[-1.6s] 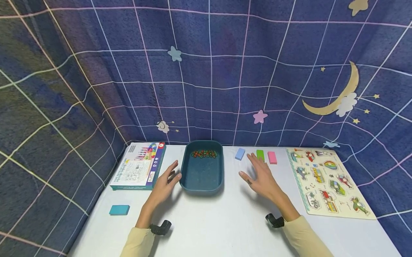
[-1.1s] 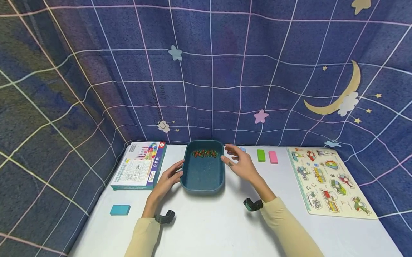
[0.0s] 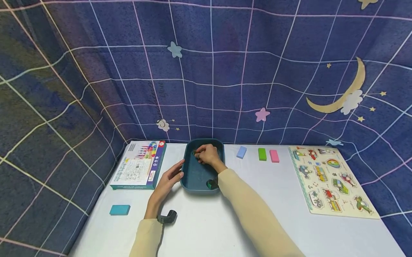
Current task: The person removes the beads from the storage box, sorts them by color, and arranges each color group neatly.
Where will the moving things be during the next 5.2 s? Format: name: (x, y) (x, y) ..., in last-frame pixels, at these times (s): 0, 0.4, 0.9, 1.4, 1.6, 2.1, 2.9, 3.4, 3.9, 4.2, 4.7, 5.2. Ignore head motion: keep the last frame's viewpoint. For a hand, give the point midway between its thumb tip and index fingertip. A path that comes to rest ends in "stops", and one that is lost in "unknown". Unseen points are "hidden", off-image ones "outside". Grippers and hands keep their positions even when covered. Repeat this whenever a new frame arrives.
red glass bead: hidden (195, 153) (195, 152) (230, 157) (234, 166) (230, 169) stops
green glass bead: hidden hidden hidden hidden hidden hidden hidden hidden hidden (193, 157) (195, 152) (232, 169)
right hand: (193, 154) (191, 155) (192, 150) (224, 156) (229, 163) (225, 168) (212, 148) (192, 150) (189, 156) (188, 158) (192, 151) (227, 168)

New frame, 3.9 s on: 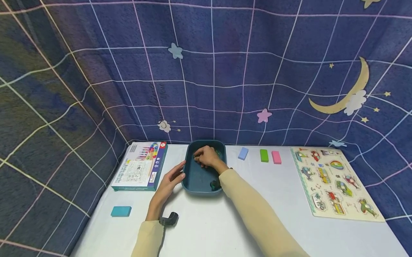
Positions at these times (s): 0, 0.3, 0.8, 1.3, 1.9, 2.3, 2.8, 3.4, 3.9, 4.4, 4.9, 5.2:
green glass bead: hidden (195, 158) (197, 153) (233, 170) (231, 179) stops
red glass bead: hidden hidden hidden hidden hidden hidden hidden hidden (197, 155) (200, 147) (232, 161) (236, 168)
right hand: (191, 157) (190, 159) (193, 152) (228, 169) (228, 180) (228, 180) (225, 167) (190, 147) (192, 156) (196, 147) (228, 161) (233, 169)

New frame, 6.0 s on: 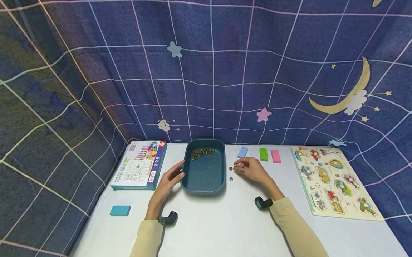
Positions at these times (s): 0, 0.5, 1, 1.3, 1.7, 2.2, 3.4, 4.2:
red glass bead: hidden hidden hidden (194, 156) (211, 148) (239, 168) stops
right hand: (231, 165) (197, 146) (191, 158) (191, 156) (207, 148) (235, 168) (230, 161) (188, 156)

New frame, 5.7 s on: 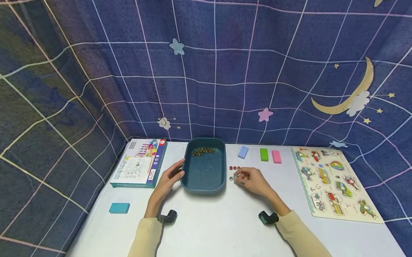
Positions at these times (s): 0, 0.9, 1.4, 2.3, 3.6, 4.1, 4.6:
red glass bead: hidden hidden hidden (193, 156) (243, 168) stops
right hand: (231, 177) (231, 172) (200, 146) (188, 155) (239, 168) (239, 165) (207, 144)

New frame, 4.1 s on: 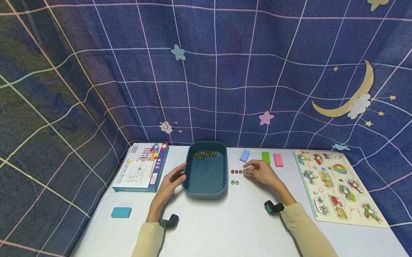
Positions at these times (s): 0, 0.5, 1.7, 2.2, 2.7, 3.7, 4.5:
red glass bead: hidden hidden (206, 150) (248, 169) (248, 171) hidden (249, 172)
right hand: (240, 168) (208, 147) (203, 149) (245, 168) (246, 172) (197, 150) (193, 157)

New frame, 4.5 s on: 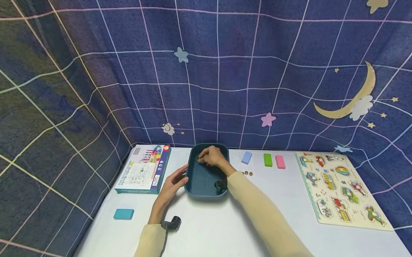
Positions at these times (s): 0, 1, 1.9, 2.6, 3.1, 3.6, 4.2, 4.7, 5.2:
red glass bead: (199, 158) (256, 173) stops
green glass bead: hidden hidden hidden hidden (196, 162) (209, 156) (245, 183) stops
right hand: (195, 159) (252, 173) (248, 166) (195, 156) (192, 163) (206, 155) (241, 183) (240, 185) (234, 172)

